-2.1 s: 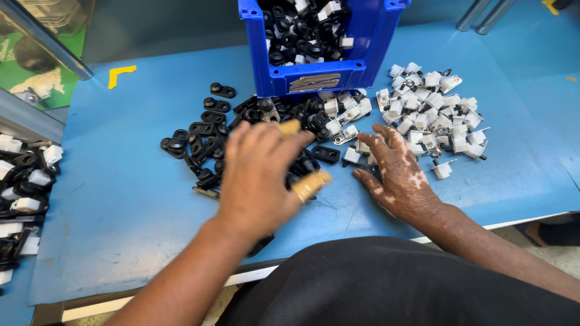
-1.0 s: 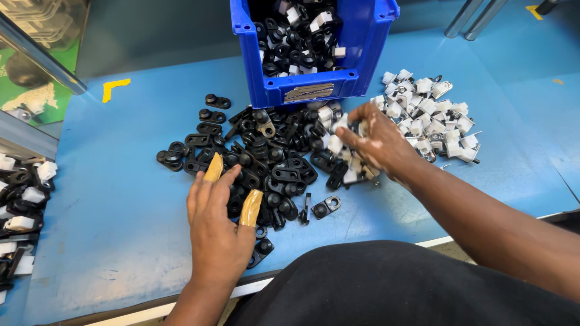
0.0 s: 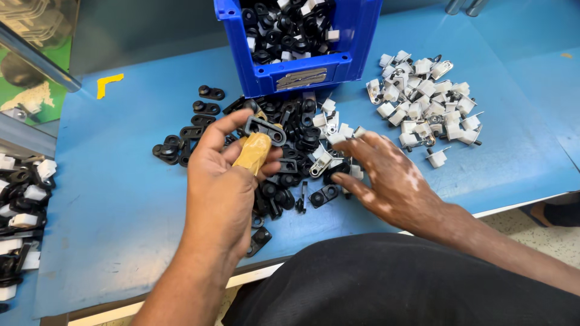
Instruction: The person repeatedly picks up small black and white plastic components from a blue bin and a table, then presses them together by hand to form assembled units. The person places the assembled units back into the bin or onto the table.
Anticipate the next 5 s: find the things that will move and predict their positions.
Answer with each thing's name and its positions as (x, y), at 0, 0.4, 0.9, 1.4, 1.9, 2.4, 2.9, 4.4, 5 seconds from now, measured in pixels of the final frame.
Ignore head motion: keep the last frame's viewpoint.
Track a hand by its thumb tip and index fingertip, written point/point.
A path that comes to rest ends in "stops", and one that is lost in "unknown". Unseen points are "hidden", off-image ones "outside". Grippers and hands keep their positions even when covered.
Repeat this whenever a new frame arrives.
black oval rubber cover: (266, 132) (292, 156) (328, 158) (321, 124) (315, 116) (323, 124) (318, 119) (356, 91) hidden
white plastic switch with metal tab: hidden (355, 147) (351, 124) (346, 128) (329, 97) (345, 93) (346, 86) (366, 108) hidden
left hand: (266, 148)/(257, 116) (268, 160)/(271, 136) (297, 147)/(318, 140) (295, 140)/(325, 139) (294, 151)/(291, 109) (310, 124)/(303, 80) (302, 104)/(298, 82) (313, 123)/(318, 94) (258, 251)/(254, 229)
right hand: (338, 182)/(340, 155) (366, 156)/(341, 149) (358, 139)/(353, 118) (352, 133)/(352, 109) (338, 124)/(338, 81) (344, 123)/(368, 89) (332, 106)/(350, 80) (348, 148)/(386, 89) (364, 142)/(363, 124)

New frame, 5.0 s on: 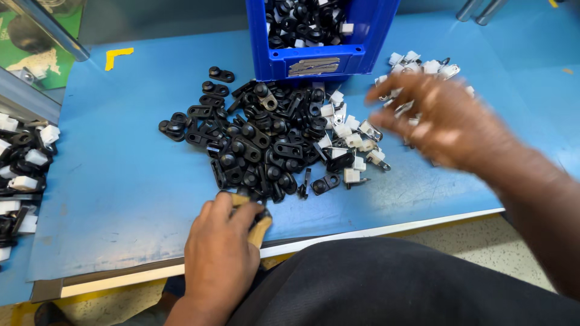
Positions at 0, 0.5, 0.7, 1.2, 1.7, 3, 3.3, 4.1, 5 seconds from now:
black oval rubber cover: (256, 214) (287, 169) (317, 163) (344, 128) (335, 105) (373, 51) (375, 73) (369, 56) (411, 33)
white plastic switch with metal tab: hidden hidden (351, 136) (360, 111) (372, 86) (406, 27) (418, 21) (418, 15) (421, 54)
left hand: (262, 226)/(260, 204) (273, 175)/(281, 151) (297, 156)/(310, 139) (324, 116)/(338, 108) (312, 119)/(337, 110) (336, 81)/(344, 46) (368, 40)/(374, 7) (356, 21)/outside (382, 46)/outside
right hand: (379, 124)/(379, 105) (363, 148)/(370, 132) (355, 140)/(360, 128) (359, 124)/(360, 103) (376, 106)/(379, 73) (392, 67)/(428, 16) (398, 60)/(440, 14) (404, 39)/(422, 21) (394, 71)/(454, 4)

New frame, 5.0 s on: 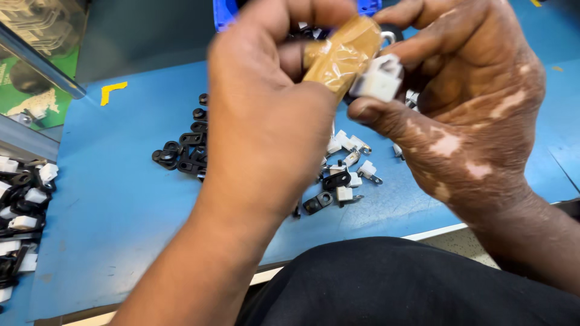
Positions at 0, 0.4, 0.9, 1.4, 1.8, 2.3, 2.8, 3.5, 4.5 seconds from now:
black oval rubber cover: (317, 203) (314, 179) (311, 162) (310, 151) (320, 151) (339, 133) (323, 129) (333, 119) (329, 93)
white plastic switch with metal tab: (367, 169) (367, 169) (367, 169) (367, 161) (355, 124) (341, 106) (338, 101) (339, 100) (339, 67)
left hand: (347, 71)/(354, 14) (324, 92)/(342, 10) (316, 188)/(302, 175) (299, 176)/(302, 149) (302, 139)/(314, 144) (330, 160)/(327, 133) (297, 119)/(317, 109) (313, 113)/(321, 97) (329, 83)/(323, 61)
right hand: (354, 97)/(403, 33) (371, 119)/(424, 65) (365, 98)/(368, 51) (366, 171)/(367, 155) (360, 146)/(365, 116) (349, 110)/(347, 96) (344, 115)/(345, 81) (348, 114)/(342, 84) (342, 84)/(368, 55)

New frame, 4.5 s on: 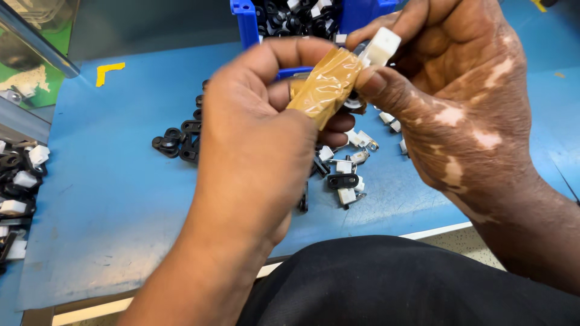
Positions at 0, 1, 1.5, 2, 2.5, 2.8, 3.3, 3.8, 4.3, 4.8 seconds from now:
black oval rubber cover: (356, 81) (352, 47) (351, 76) (365, 42) (374, 46) (349, 93) hidden hidden hidden hidden
white plastic switch with metal tab: (379, 50) (412, 27) (379, 63) (394, 52) (395, 62) (371, 100) hidden hidden hidden hidden
black oval rubber cover: hidden hidden hidden hidden hidden hidden hidden (321, 202) (324, 170) (328, 133)
white plastic switch with metal tab: (346, 196) (346, 196) (346, 196) (346, 196) (346, 196) (346, 196) (346, 196) (346, 196) (352, 178) hidden
left hand: (351, 73)/(345, 50) (323, 57)/(318, 32) (337, 52)/(329, 22) (352, 31)/outside (341, 84)/(333, 52) (295, 83)/(314, 90) (297, 199)/(304, 182) (314, 190)/(323, 182) (298, 187)/(310, 152) (299, 135)/(320, 129)
right hand: (368, 73)/(396, 45) (384, 49)/(387, 44) (373, 83)/(376, 46) (373, 92)/(404, 40) (377, 102)/(408, 50) (352, 142)/(366, 101) (362, 161)/(362, 144) (337, 162)/(346, 127) (345, 198)/(340, 179) (357, 132)/(353, 107)

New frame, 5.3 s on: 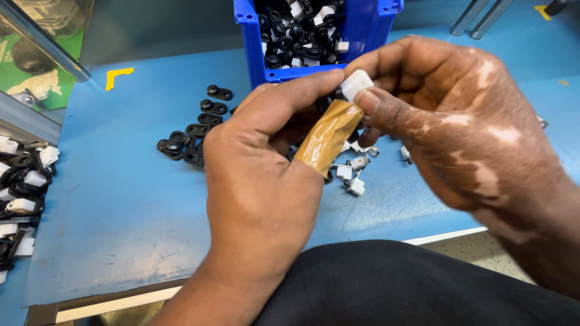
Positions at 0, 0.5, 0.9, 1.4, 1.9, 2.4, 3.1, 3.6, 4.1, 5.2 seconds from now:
black oval rubber cover: (341, 94) (337, 138) (351, 99) (347, 84) (342, 65) hidden hidden hidden hidden hidden
white plastic switch with metal tab: (356, 86) (359, 103) (400, 62) hidden hidden (402, 89) hidden hidden hidden hidden
black oval rubber cover: hidden hidden hidden hidden hidden hidden hidden (334, 142) (340, 119) (359, 88)
white plastic switch with metal tab: (356, 187) (356, 187) (356, 187) (356, 187) (356, 187) (356, 187) (356, 184) (358, 122) (364, 111) (396, 63)
left hand: (342, 116)/(341, 66) (326, 100)/(326, 78) (320, 117)/(317, 88) (355, 52)/(342, 16) (330, 64)/(320, 22) (329, 114)/(323, 85) (279, 164)/(292, 157) (315, 145)/(333, 122) (319, 122)/(335, 117) (345, 68)/(342, 53)
right hand: (366, 102)/(357, 82) (355, 123)/(381, 76) (373, 100)/(408, 55) (369, 70)/(373, 64) (352, 115)/(384, 61) (348, 137)/(387, 89) (350, 193)/(344, 180) (355, 140)/(355, 114) (367, 122)/(363, 92) (378, 84)/(415, 50)

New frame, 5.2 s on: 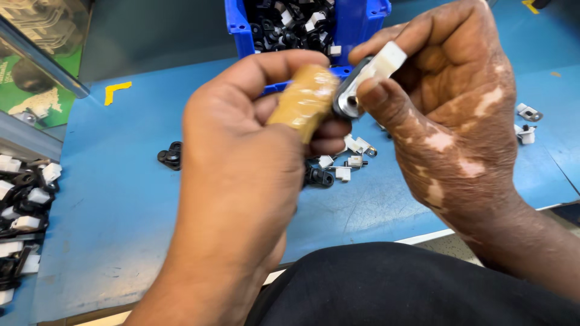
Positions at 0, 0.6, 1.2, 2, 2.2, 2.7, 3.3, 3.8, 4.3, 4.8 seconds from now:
black oval rubber cover: (350, 91) (352, 80) (355, 102) (389, 71) hidden hidden hidden hidden hidden hidden
white plastic switch with metal tab: (382, 65) (404, 65) (385, 95) (399, 95) (380, 193) hidden hidden hidden hidden hidden
black oval rubber cover: hidden hidden hidden hidden hidden hidden (324, 138) (325, 132) (351, 116) (332, 95)
white plastic switch with metal tab: (343, 173) (343, 173) (343, 173) (343, 173) (343, 173) (340, 169) (350, 110) (347, 109) (342, 84) (340, 76)
left hand: (335, 71)/(332, 57) (322, 99)/(323, 48) (335, 85)/(327, 46) (345, 124)/(336, 79) (299, 158)/(295, 124) (302, 142)/(297, 131) (305, 143)/(321, 119) (302, 136)/(322, 122) (320, 121)/(330, 80) (315, 87)/(312, 56)
right hand: (367, 87)/(402, 51) (367, 61)/(372, 55) (376, 120)/(399, 76) (381, 127)/(409, 92) (367, 180)/(363, 159) (346, 179)/(335, 159) (354, 136)/(347, 99) (352, 127)/(348, 100) (354, 97)/(345, 73) (355, 92)/(371, 47)

